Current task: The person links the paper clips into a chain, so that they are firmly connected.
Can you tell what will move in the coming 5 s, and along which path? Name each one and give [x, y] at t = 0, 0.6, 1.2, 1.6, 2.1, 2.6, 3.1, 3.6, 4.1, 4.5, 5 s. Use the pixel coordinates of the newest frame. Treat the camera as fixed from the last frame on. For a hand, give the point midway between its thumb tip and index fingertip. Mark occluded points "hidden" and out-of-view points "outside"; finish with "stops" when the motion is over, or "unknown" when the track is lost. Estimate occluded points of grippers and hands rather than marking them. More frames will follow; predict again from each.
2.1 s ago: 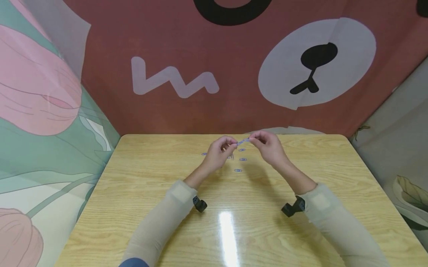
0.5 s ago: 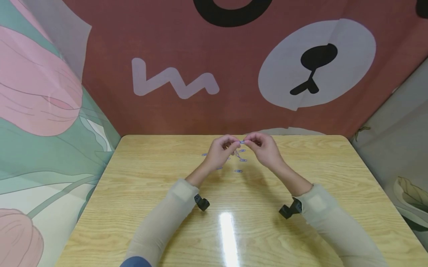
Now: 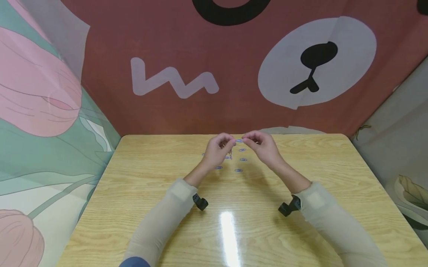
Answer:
blue paper clip: [242, 150] [242, 150] [242, 150] [242, 150] [242, 150] [241, 150] [242, 150] [245, 151] [250, 140] [249, 137] [242, 139]
right hand: [245, 139] [249, 144] [245, 149] [243, 149] [242, 149] [243, 149] [243, 150] [247, 150] [252, 141] [251, 138] [245, 139]

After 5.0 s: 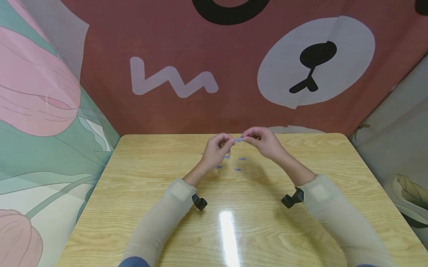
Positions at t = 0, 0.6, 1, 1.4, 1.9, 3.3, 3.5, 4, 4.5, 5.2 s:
blue paper clip chain: [230, 150] [231, 150] [229, 150] [230, 150] [233, 151] [229, 151] [227, 151] [223, 152] [219, 153] [214, 153]
blue paper clip: [241, 139] [241, 139] [244, 139] [244, 137] [240, 137] [236, 140] [235, 140] [231, 139] [226, 140] [221, 140]
left hand: [236, 142] [236, 141] [235, 140] [235, 143] [237, 145] [235, 141] [233, 141] [229, 141] [224, 142] [219, 142]
right hand: [245, 138] [244, 139] [247, 138] [247, 136] [244, 136] [240, 138] [241, 139] [247, 145] [249, 151] [246, 157]

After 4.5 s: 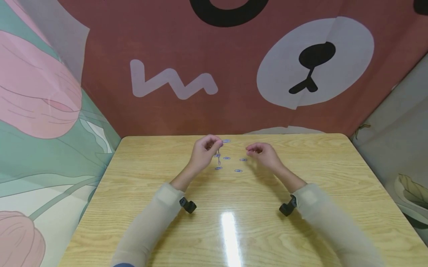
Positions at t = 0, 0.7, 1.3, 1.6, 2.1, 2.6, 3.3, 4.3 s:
blue paper clip: [243, 159] [243, 159] [242, 159] [241, 159] [241, 160] [242, 159] [243, 151] [235, 140]
right hand: [249, 152] [247, 158] [245, 159] [245, 159] [245, 160] [245, 159] [246, 150] [239, 139]

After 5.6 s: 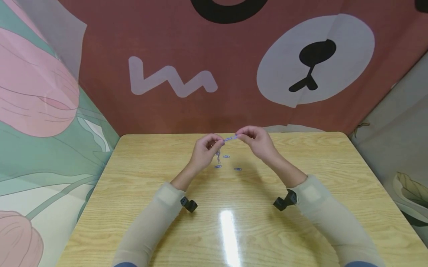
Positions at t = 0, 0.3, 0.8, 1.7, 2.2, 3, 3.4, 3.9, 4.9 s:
blue paper clip chain: [219, 153] [221, 153] [224, 152] [226, 151] [222, 152] [212, 153] [210, 154] [205, 156] [204, 157]
blue paper clip: [235, 136] [236, 136] [232, 136] [230, 137] [229, 138] [221, 140] [217, 141] [211, 141] [211, 143]
left hand: [224, 142] [226, 143] [227, 145] [230, 139] [228, 141] [217, 142] [213, 143] [208, 144] [208, 145]
right hand: [238, 135] [238, 134] [236, 135] [235, 136] [234, 137] [238, 146] [241, 157] [243, 168] [239, 170]

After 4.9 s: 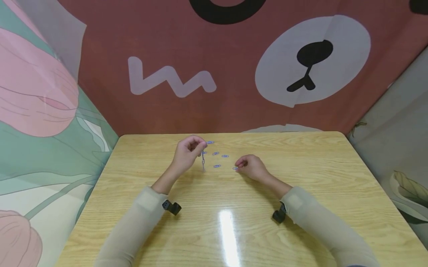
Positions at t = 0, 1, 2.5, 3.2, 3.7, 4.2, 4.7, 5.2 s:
blue paper clip: [236, 168] [234, 169] [233, 153] [223, 142] [219, 142] [219, 142] [221, 143] [222, 139]
right hand: [238, 169] [237, 172] [235, 153] [228, 143] [221, 142] [222, 143] [224, 143] [225, 140]

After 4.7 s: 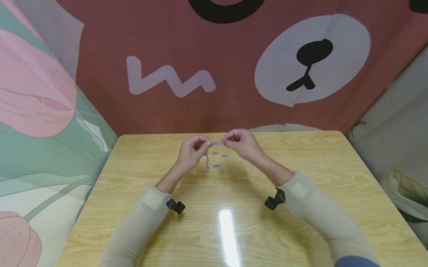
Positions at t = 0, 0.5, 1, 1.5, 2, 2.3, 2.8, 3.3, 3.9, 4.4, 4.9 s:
blue paper clip: [221, 142] [221, 139] [219, 140] [218, 140] [217, 141] [216, 142] [216, 144] [211, 144] [206, 146] stops
left hand: [212, 144] [211, 144] [214, 147] [214, 147] [214, 144] [214, 143] [212, 145] [207, 146] stops
right hand: [224, 142] [225, 139] [222, 140] [221, 141] [221, 141] [220, 142] [219, 143] [225, 140] [230, 148] [227, 154] [226, 156]

